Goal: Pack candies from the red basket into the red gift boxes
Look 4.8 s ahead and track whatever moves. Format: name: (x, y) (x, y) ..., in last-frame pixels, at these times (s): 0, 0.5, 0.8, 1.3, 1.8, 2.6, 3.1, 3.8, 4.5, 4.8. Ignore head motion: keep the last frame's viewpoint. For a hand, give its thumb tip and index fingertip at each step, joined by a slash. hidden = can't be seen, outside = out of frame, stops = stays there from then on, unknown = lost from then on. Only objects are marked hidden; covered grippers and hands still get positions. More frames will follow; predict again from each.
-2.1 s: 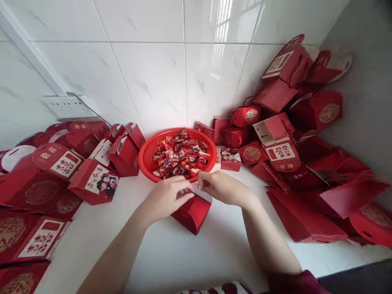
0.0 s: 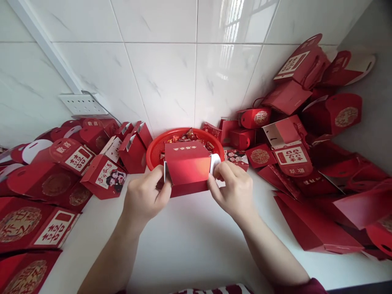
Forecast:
red gift box with white interior: (187, 169) (186, 175) (184, 179) (188, 185) (180, 172) (183, 225) (191, 218) (189, 211) (187, 200) (187, 201)
left hand: (164, 176)/(166, 184) (163, 174)/(151, 193) (154, 170)/(149, 191) (180, 179)/(193, 168) (155, 167)/(161, 153) (186, 196)/(187, 204) (192, 190)/(199, 189) (188, 190)/(185, 199) (181, 186)/(182, 180) (173, 211)/(183, 180)
right hand: (210, 172)/(218, 183) (209, 179)/(213, 193) (208, 181)/(211, 195) (207, 185)/(210, 199) (187, 199)/(196, 179) (201, 230)/(199, 230) (201, 233)/(199, 222) (203, 224)/(202, 228) (196, 208)/(196, 212) (195, 213)/(194, 213)

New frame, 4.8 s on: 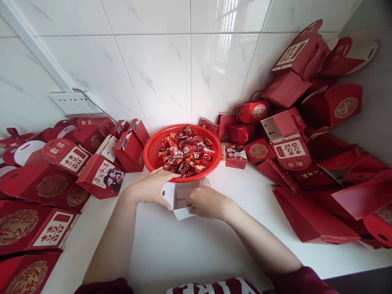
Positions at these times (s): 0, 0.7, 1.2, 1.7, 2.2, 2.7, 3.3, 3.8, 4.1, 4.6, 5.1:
red gift box with white interior: (184, 198) (199, 203) stops
red candy packet with gold lettering: hidden hidden hidden hidden hidden hidden hidden hidden hidden (197, 183) (194, 205)
left hand: (171, 209)/(180, 177) (174, 206)/(182, 176) (175, 197)/(176, 182) (176, 184)/(178, 180) (175, 180)/(178, 180) stops
right hand: (193, 210)/(192, 210) (203, 164)/(204, 169) (195, 167)/(192, 160) (203, 154)/(196, 145) (201, 158)/(195, 150) (201, 161)/(196, 155) (205, 157)/(201, 151) (204, 154)/(200, 149) (204, 156)/(198, 149) (202, 183)/(192, 184) (202, 166)/(198, 168)

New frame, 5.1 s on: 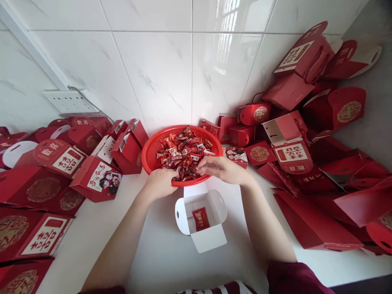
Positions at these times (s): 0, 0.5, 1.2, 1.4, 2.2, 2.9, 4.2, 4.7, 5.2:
red candy packet with dark picture: hidden hidden hidden hidden hidden (205, 143) (203, 210) stops
left hand: (174, 184)/(176, 183) (173, 184)/(176, 183) (173, 184)/(176, 184) (173, 184)/(176, 184) (173, 184)/(177, 183) (174, 184)/(177, 184) (168, 161)/(168, 159) unknown
right hand: (203, 169)/(198, 172) (196, 160)/(196, 153) (194, 154)/(193, 152) (193, 151)/(195, 149) (201, 136)/(200, 142) (204, 134)/(202, 137) outside/(241, 290) (238, 197)/(229, 191) (236, 176)/(230, 173)

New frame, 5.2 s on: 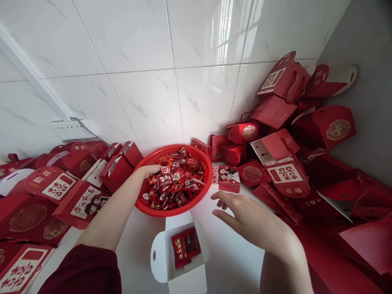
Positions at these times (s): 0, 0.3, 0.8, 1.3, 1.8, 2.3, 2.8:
bright orange-red candy packet: hidden hidden (182, 191) (178, 204) (177, 210) (173, 204) (178, 203)
left hand: (172, 173)/(169, 173) (171, 159)/(172, 160) (176, 189)/(180, 187) (181, 208)/(181, 209) (181, 209)/(177, 216) (183, 207)/(173, 212) (185, 200)/(177, 212)
right hand: (217, 209)/(213, 203) (213, 209)/(210, 203) (193, 199)/(194, 201) (183, 208)/(192, 216) (183, 202)/(190, 221) (179, 200)/(190, 216) (183, 197)/(192, 211)

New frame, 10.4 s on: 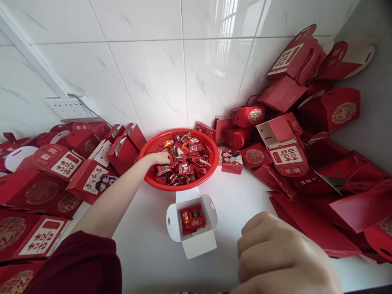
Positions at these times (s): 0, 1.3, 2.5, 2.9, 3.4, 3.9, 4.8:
right hand: outside (189, 169)/(190, 174) stops

